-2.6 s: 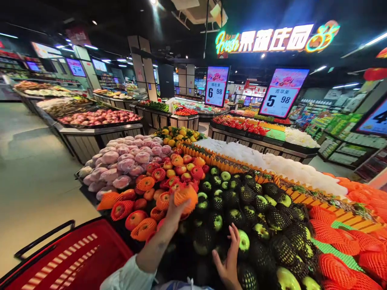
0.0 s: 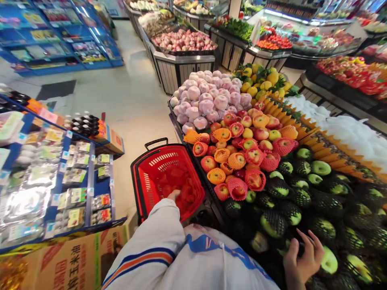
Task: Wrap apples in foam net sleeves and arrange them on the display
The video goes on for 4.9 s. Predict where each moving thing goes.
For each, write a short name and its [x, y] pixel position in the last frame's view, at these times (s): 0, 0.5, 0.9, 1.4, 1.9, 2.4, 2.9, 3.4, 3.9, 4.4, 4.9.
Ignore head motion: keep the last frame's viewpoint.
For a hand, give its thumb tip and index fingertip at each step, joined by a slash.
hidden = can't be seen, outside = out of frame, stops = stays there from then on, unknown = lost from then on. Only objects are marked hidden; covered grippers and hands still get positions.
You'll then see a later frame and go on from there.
apple in orange foam net: [222, 135] [222, 135] [222, 135] [222, 135] [222, 135] [222, 135] [222, 135] [222, 135] [222, 133] [222, 137] [236, 168]
pink foam net sleeve: hidden hidden hidden [180, 162] [285, 266] [287, 261] [295, 261] [306, 251] [288, 236] stops
right hand: [293, 237]/[296, 229] [295, 245]/[298, 232] [292, 241]/[298, 233] [292, 239]/[295, 233] [285, 259]/[278, 244] [297, 260]/[304, 258] [300, 257]/[292, 252] [289, 243]/[298, 228] [274, 236]/[286, 225] [274, 236]/[280, 224] [274, 237]/[277, 226]

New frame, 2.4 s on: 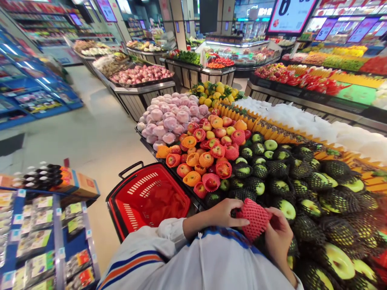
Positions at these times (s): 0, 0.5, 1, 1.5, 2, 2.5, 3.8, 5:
apple in orange foam net: [189, 142] [189, 142] [189, 142] [189, 141] [188, 143] [208, 165] stops
pink foam net sleeve: [253, 219] [261, 218] [268, 208] [259, 204] stops
left hand: [251, 225]/[246, 219] [250, 220]/[247, 215] [213, 156]/[213, 153] [196, 145]/[187, 137] [192, 146]/[184, 139] [212, 172]/[208, 158] [184, 158]/[186, 155] [185, 159]/[181, 150]
right hand: [261, 216]/[265, 213] [264, 214]/[260, 213] [257, 208]/[259, 193] [251, 210]/[255, 196] [251, 210]/[253, 198] [251, 211]/[252, 201] stops

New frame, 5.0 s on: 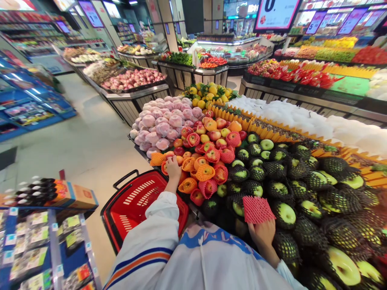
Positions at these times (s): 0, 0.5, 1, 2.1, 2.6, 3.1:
pink foam net sleeve: [258, 209] [258, 209] [259, 210] hidden [253, 213] [246, 212]
red-yellow apple: [178, 160] [177, 160] [177, 159] [258, 229] [268, 237] [270, 241]
left hand: [180, 165]/[175, 156] [180, 163]/[182, 155] [179, 163]/[177, 153] [251, 223]/[252, 206] [245, 220]/[246, 203] [245, 213]/[250, 209]

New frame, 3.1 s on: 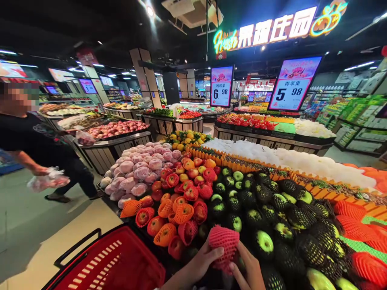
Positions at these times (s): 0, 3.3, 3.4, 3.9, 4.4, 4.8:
pink foam net sleeve: [223, 246] [237, 247] [238, 251] [242, 259] [236, 256] [236, 249]
red-yellow apple: [223, 248] [215, 229] [218, 233] [226, 249] [235, 257] [235, 252]
left hand: [220, 245]/[227, 242] [212, 229]/[217, 219] [216, 235]/[220, 220] [230, 267]/[228, 234] [231, 268]/[235, 242] [227, 244]/[225, 241]
right hand: [232, 264]/[232, 241] [243, 267]/[236, 274] [242, 266]/[236, 274] [233, 275]/[232, 269] [227, 267]/[227, 251] [230, 264]/[236, 247]

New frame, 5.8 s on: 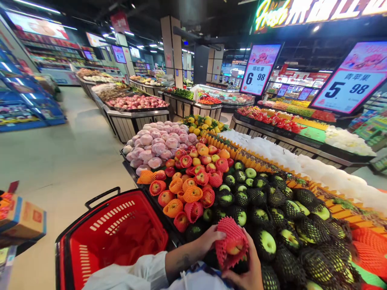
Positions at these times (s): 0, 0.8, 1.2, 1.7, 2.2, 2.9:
pink foam net sleeve: [231, 242] [249, 244] [237, 242] [177, 176] [166, 178] hidden
red-yellow apple: [233, 244] [249, 245] [234, 242] [176, 178] [166, 179] hidden
right hand: [222, 272]/[241, 232] [238, 246]/[255, 240] [230, 253]/[239, 233] [229, 241]/[241, 224] stops

